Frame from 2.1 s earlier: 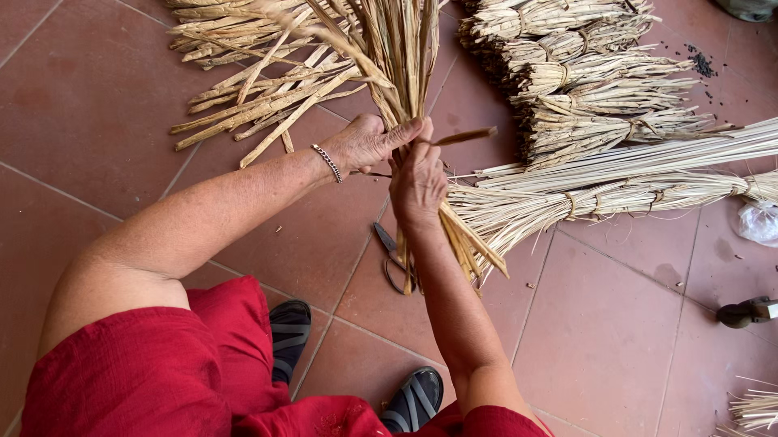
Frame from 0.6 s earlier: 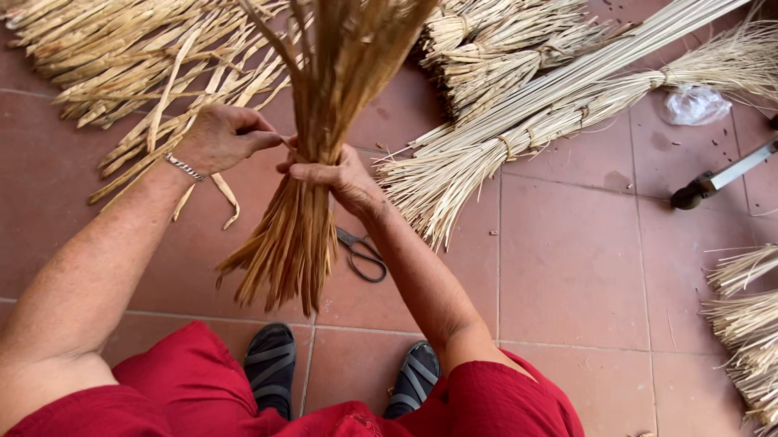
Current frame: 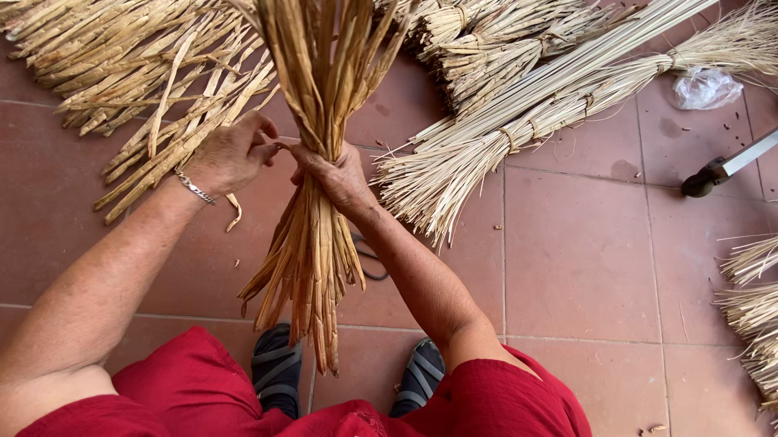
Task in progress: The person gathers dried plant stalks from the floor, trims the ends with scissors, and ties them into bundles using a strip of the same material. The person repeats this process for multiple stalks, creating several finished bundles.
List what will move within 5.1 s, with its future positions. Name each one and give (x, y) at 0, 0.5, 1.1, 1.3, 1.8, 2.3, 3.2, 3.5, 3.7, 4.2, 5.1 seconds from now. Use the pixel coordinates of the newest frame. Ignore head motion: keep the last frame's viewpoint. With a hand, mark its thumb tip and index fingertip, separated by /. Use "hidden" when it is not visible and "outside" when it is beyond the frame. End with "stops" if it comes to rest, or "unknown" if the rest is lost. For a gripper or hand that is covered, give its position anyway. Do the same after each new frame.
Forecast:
tied bundle of dried stalks: (321, 148) (324, 153) (330, 148) (314, 147) (321, 147) (342, 139) (338, 146) (302, 145) (309, 167) (525, 195) outside
left hand: (272, 145)/(272, 138) (279, 180)/(275, 180) (286, 192)/(281, 187) (255, 148)/(262, 157) (274, 172)/(278, 175) (300, 173)/(301, 155) (320, 171)/(296, 156) (321, 194)/(319, 144) (338, 149)/(328, 102) (502, 232)/(505, 167) (394, 248)/(407, 238)
right hand: (298, 148)/(297, 153) (302, 149)/(306, 145) (306, 147)/(313, 137) (286, 150)/(292, 136) (304, 137)/(304, 132) (328, 132)/(319, 126) (330, 117)/(324, 103) (295, 98)/(343, 67) (295, 140)/(362, 43) (460, 270)/(530, 245) outside

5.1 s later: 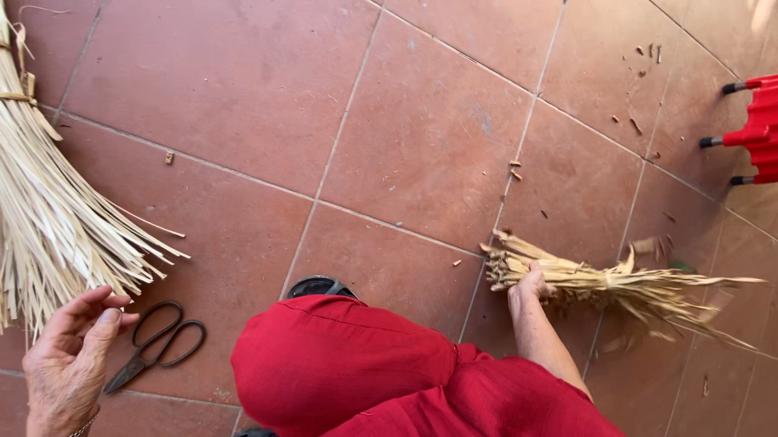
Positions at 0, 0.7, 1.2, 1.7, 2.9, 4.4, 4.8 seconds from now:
tied bundle of dried stalks: (604, 280) (531, 241) outside outside stops
left hand: (114, 315)/(108, 289) (136, 305)/(134, 284) (148, 303)/(146, 285) (155, 298)/(148, 282) outside outside outside
right hand: (530, 252)/(547, 264) (468, 269)/(482, 264) (327, 121)/(365, 66) (301, 96)/(319, 53) (68, 250)/(27, 240) (168, 382)/(145, 380) (164, 390)/(139, 385)

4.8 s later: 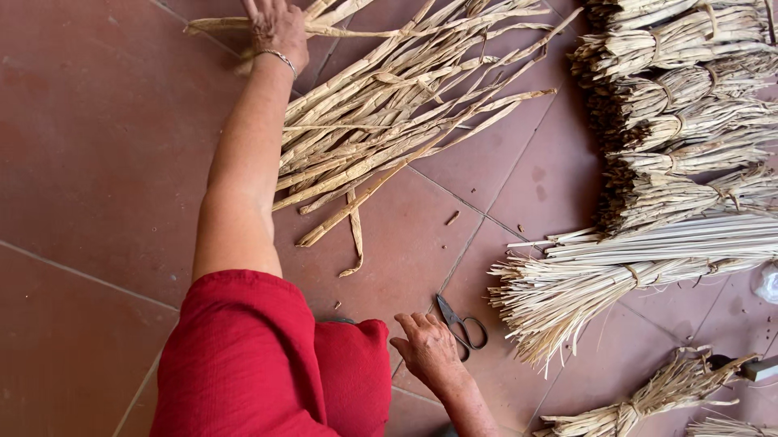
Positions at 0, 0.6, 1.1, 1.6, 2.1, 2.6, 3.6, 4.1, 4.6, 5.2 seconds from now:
bunch of loose dried stalks: (395, 103) (392, 118) (384, 103) (388, 139) (495, 170) (534, 204) (448, 179) (561, 283) (597, 293) (639, 274)
single dried stalk strip: (356, 231) (356, 231) (356, 231) (392, 238) (485, 270) (526, 277) (495, 296) (502, 346) stops
left hand: (302, 50)/(298, 29) (398, 153)/(375, 63) (369, 153)/(363, 73) (378, 171)/(378, 134) (506, 196)/(518, 174) (548, 226)/(572, 199) (482, 183)/(500, 152) (467, 269)/(531, 230) (496, 312)/(564, 234) (564, 273)/(617, 221)
right hand: (394, 343)/(398, 317) (378, 320)/(383, 298) (376, 316)/(382, 294) (412, 265)/(424, 244) (483, 281)/(466, 270) (518, 294)/(526, 261) (547, 266)/(571, 261) (617, 338)/(610, 264) (591, 288)/(601, 269) (600, 300)/(635, 254)

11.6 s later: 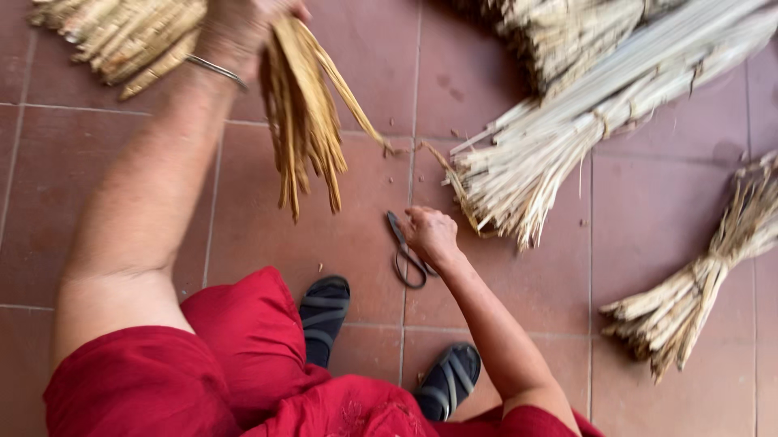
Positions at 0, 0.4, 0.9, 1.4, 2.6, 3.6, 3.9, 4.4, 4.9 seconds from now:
bunch of loose dried stalks: hidden (371, 50) (403, 103) (398, 103) (434, 109) (425, 105) (425, 105) (427, 114) (407, 99)
right hand: (395, 227)/(408, 214) (336, 163)/(413, 80) (377, 160)/(371, 140) (368, 155)/(368, 145) (415, 157)/(406, 144) (394, 150)/(397, 146) (391, 144)/(392, 141) (397, 145)/(399, 141) (375, 158)/(389, 155)

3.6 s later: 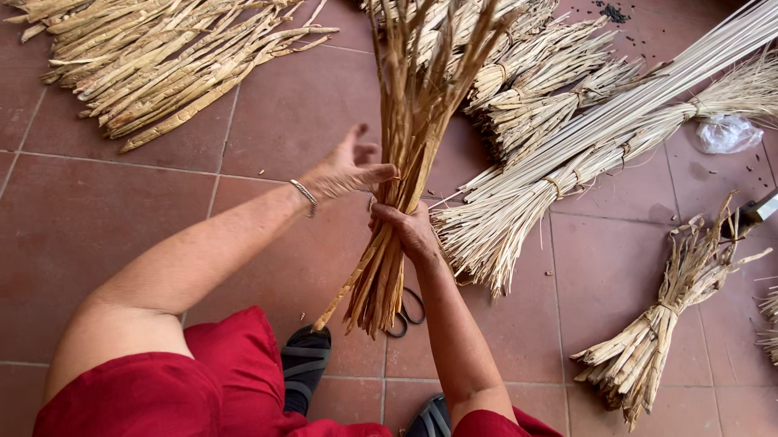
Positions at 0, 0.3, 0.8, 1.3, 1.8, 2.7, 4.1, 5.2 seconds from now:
bunch of loose dried stalks: (404, 170) (403, 170) (405, 177) (388, 164) (379, 164) (386, 169) (382, 169) (375, 178)
left hand: (376, 163)/(362, 125) (358, 140)/(371, 131) (395, 198)/(394, 166) (370, 110)/(375, 122) (299, 35)/(306, 38) (365, 136)/(349, 87) (379, 139)/(396, 152) (398, 169)/(395, 184)
right hand: (376, 207)/(378, 203) (374, 201)/(374, 199) (378, 202)/(380, 199) (359, 213)/(371, 211) (364, 221)/(369, 220) (366, 215)/(371, 211) (352, 247)/(351, 227) (338, 259)/(337, 217)

